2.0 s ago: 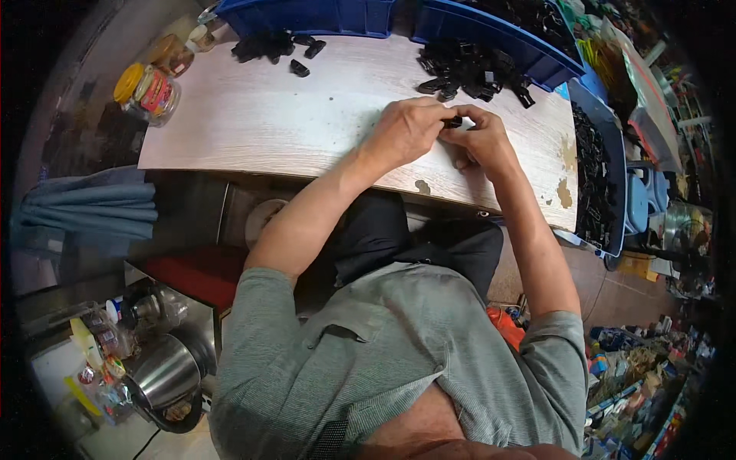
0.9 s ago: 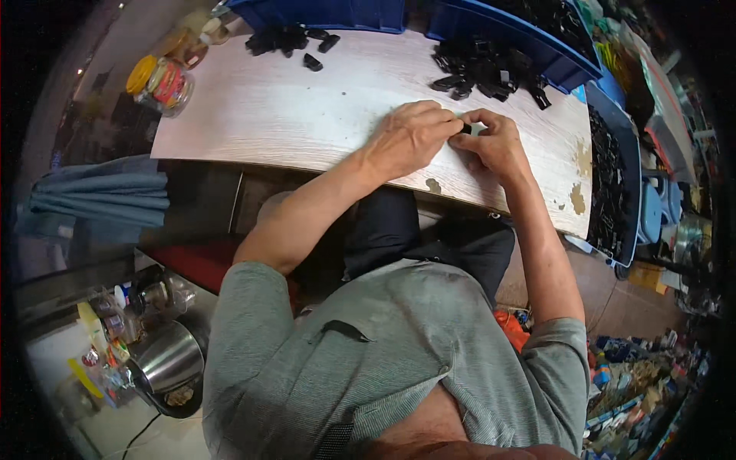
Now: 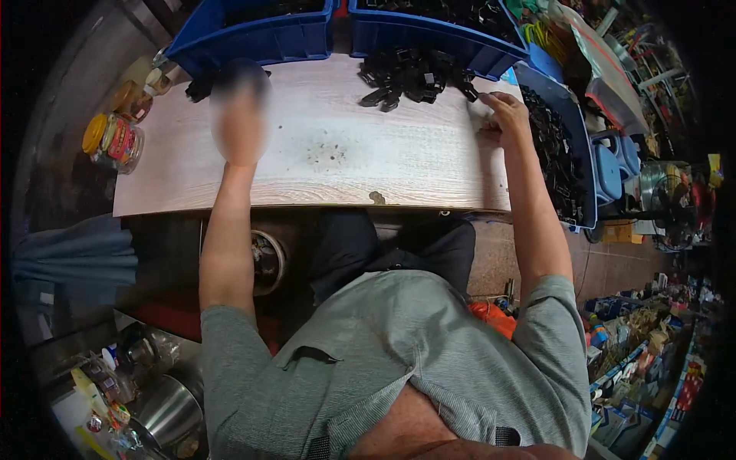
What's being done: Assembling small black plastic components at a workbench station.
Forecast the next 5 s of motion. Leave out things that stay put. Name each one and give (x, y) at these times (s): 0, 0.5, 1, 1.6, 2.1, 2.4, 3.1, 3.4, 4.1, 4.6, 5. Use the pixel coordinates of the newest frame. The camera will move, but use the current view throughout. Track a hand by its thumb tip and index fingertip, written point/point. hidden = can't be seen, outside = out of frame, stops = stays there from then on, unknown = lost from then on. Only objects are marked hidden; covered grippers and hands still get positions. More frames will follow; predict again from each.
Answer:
black plastic insert: (276, 100) (292, 100) (409, 112) (402, 139) hidden hidden hidden hidden hidden hidden hidden
black plastic housing: (468, 91) (474, 102) (417, 123) (405, 141) (406, 141) (412, 126) hidden hidden hidden hidden hidden
black plastic insert: (261, 80) (261, 80) (261, 80) (261, 80) (261, 80) (261, 80) (261, 76) (285, 83) (285, 81) (286, 78) (306, 87)
black plastic housing: hidden hidden hidden hidden hidden hidden (402, 105) (407, 104) (386, 109) (391, 112) (389, 119)
left hand: (249, 101)/(251, 90) (290, 110)/(289, 94) (402, 118)/(405, 106) (394, 140)/(406, 129) (389, 146)/(399, 129) (372, 98)/(359, 86) (264, 83)/(261, 72) (277, 84)/(277, 78) (277, 79)/(272, 83) (278, 82)/(273, 79) (307, 91)/(307, 80)
right hand: (480, 93)/(487, 96) (477, 109)/(480, 112) (408, 131)/(414, 133) (397, 146)/(402, 135) (398, 147)/(403, 136) (418, 130)/(426, 129) (464, 119)/(470, 117) (406, 115)/(417, 102) (385, 111)/(392, 107) (384, 121)/(393, 112) (382, 129)/(390, 118)

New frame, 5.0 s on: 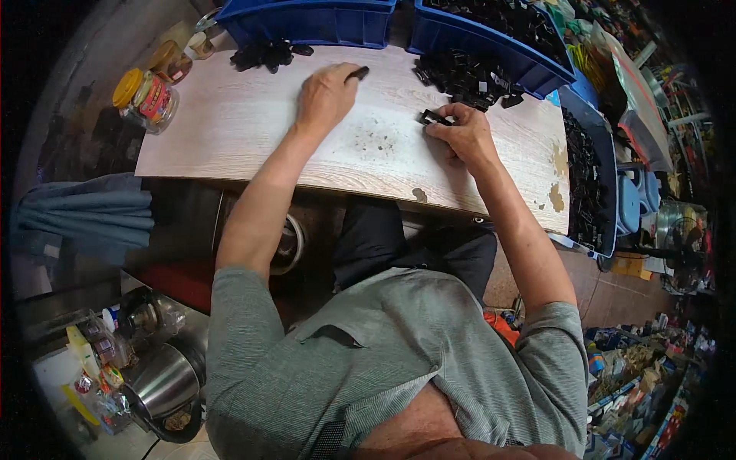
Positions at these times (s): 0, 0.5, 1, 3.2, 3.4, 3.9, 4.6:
black plastic insert: (359, 74) (444, 121) hidden hidden hidden hidden hidden
black plastic housing: (435, 118) (451, 124) (445, 124) hidden hidden hidden hidden
black plastic insert: (301, 49) (301, 49) (301, 49) (359, 67) (359, 72) (426, 109) (442, 110)
black plastic housing: hidden hidden hidden (437, 99) (431, 104) (438, 111) (439, 114)
left hand: (358, 78)/(360, 67) (429, 122)/(443, 115) (423, 130)/(437, 118) (350, 65)/(343, 61) (354, 77)/(355, 67) (415, 102)/(426, 96) (424, 111)/(442, 103)
right hand: (429, 128)/(438, 118) (433, 130)/(437, 121) (431, 133)/(434, 123) (442, 107)/(449, 100) (440, 107)/(445, 106) (433, 118)/(437, 109) (434, 119)/(438, 108)

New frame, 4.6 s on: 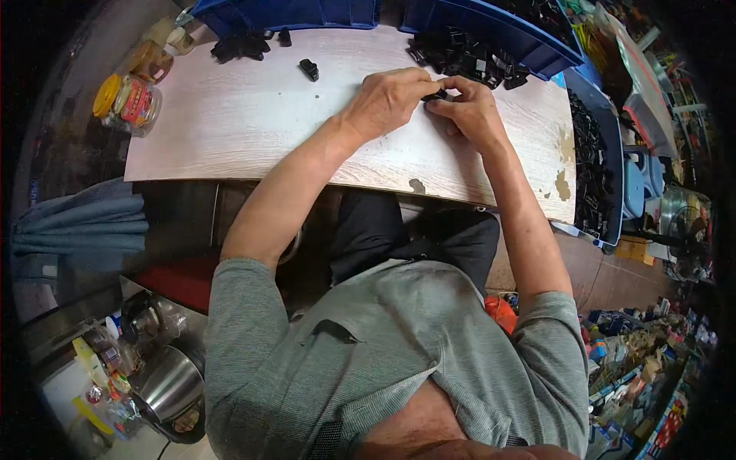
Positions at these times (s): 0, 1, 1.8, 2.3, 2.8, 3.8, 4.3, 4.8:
black plastic housing: (436, 97) (514, 93) hidden hidden hidden hidden hidden hidden
black plastic insert: (309, 70) (315, 72) (363, 74) (411, 81) (421, 84) (462, 106) (472, 124) hidden
black plastic housing: hidden hidden hidden (454, 95) (457, 97) (468, 117) (471, 128) (480, 129)
left hand: (419, 94)/(439, 85) (303, 68)/(314, 54) (349, 81)/(357, 66) (402, 87)/(400, 71) (412, 90)/(412, 77) (449, 108)/(456, 94) (458, 126)/(470, 115) (457, 129)/(474, 120)
right hand: (430, 102)/(434, 90) (520, 104)/(522, 102) (470, 84)/(479, 80) (464, 100)/(473, 99) (480, 98)/(488, 100) (464, 129)/(471, 117) (466, 135)/(468, 126) (465, 136)/(467, 127)

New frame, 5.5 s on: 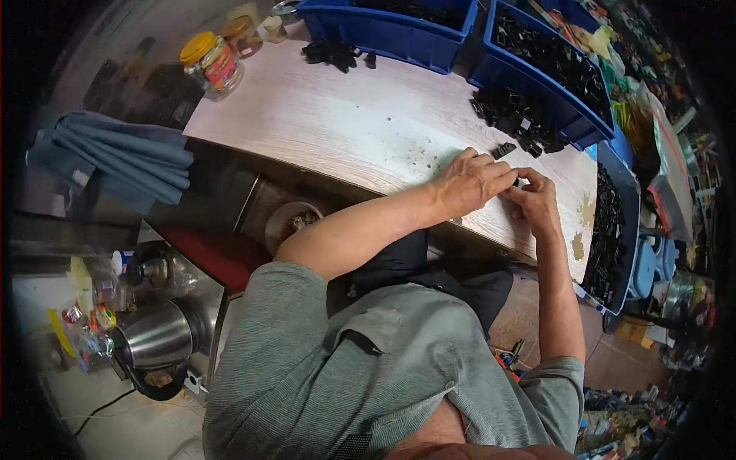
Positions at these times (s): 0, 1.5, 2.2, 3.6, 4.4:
black plastic housing: (516, 182) (513, 174) (591, 189) hidden hidden
black plastic housing: (503, 151) (503, 151) (503, 151) (483, 152) (492, 158)
black plastic insert: hidden (376, 88) (400, 104) (484, 140) (495, 155)
left hand: (494, 185)/(514, 175) (372, 92)/(371, 80) (389, 110)/(391, 95) (474, 141)/(481, 132) (481, 149)/(496, 147)
right hand: (504, 186)/(508, 177) (512, 181)/(520, 177) (590, 184)/(592, 184) (487, 154)/(492, 149) (485, 162)/(490, 154)

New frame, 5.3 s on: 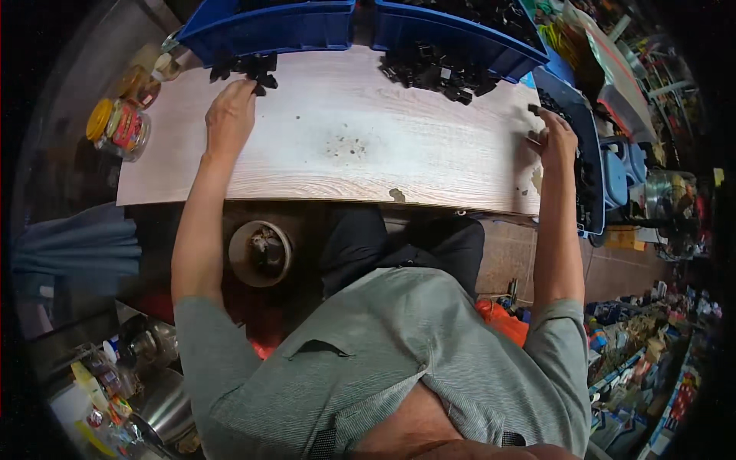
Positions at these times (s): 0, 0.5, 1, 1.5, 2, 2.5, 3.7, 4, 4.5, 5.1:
black plastic insert: hidden hidden (343, 101) (410, 102) hidden hidden hidden hidden hidden hidden
black plastic housing: (459, 95) (461, 96) (437, 109) (424, 113) (437, 115) (441, 118) hidden hidden hidden hidden
black plastic insert: (268, 82) (268, 82) (268, 82) (268, 82) (268, 82) (268, 82) (300, 80) (321, 85) (324, 84) (376, 102)
black plastic housing: hidden hidden hidden hidden hidden hidden hidden hidden (453, 89) (443, 106)
left hand: (247, 95)/(251, 81) (269, 84)/(265, 81) (338, 108)/(337, 89) (404, 108)/(405, 92) (418, 113)/(431, 107) (415, 126)/(431, 112) (291, 86)/(293, 75) (312, 82)/(311, 79) (321, 90)/(320, 77) (371, 106)/(367, 91)
right hand: (536, 108)/(536, 109) (464, 97)/(470, 95) (445, 113)/(453, 116) (423, 122)/(431, 119) (423, 122)/(427, 111) (422, 127)/(426, 115) (525, 105)/(528, 106) (470, 91)/(477, 92) (450, 86)/(457, 91) (453, 106)/(460, 110)

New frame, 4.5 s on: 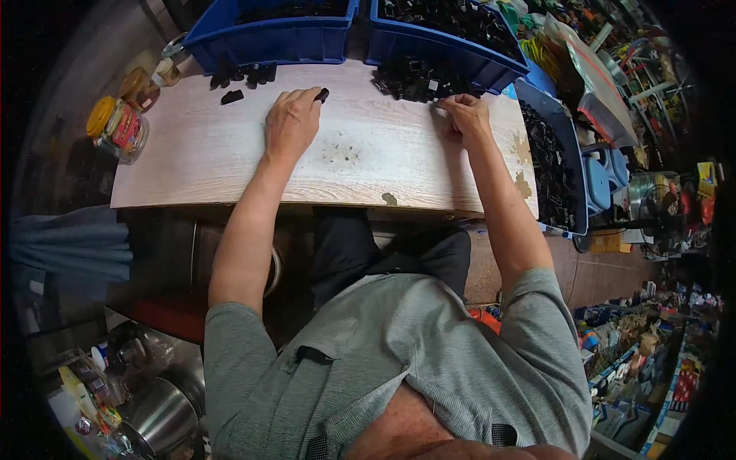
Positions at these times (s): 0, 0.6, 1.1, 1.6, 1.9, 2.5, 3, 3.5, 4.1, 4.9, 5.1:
black plastic insert: (322, 94) (369, 112) (409, 115) hidden hidden hidden hidden hidden hidden hidden hidden
black plastic housing: (440, 102) (431, 117) (419, 125) (433, 128) (431, 131) (497, 114) hidden hidden hidden hidden hidden
black plastic insert: (232, 97) (232, 97) (232, 97) (232, 97) (232, 97) (260, 97) (285, 98) (293, 106) (305, 117) (377, 129) (404, 141)
black plastic housing: hidden hidden hidden hidden hidden hidden hidden hidden (444, 118) (395, 140) (402, 148)
left hand: (317, 101)/(317, 89) (365, 117)/(361, 104) (405, 119)/(406, 104) (417, 125)/(425, 122) (412, 134)/(429, 123) (244, 96)/(242, 83) (275, 98)/(282, 85) (285, 103)/(285, 95) (290, 120)/(303, 105) (367, 134)/(371, 125) (391, 139)/(402, 130)
right hand: (437, 99)/(444, 104) (440, 117)/(447, 121) (418, 131)/(423, 127) (416, 135)/(419, 127) (415, 139)/(419, 131) (497, 120)/(500, 119) (468, 103)/(476, 100) (448, 93)/(462, 97) (450, 123)/(455, 125) (399, 154)/(403, 143) (400, 152)/(402, 140)

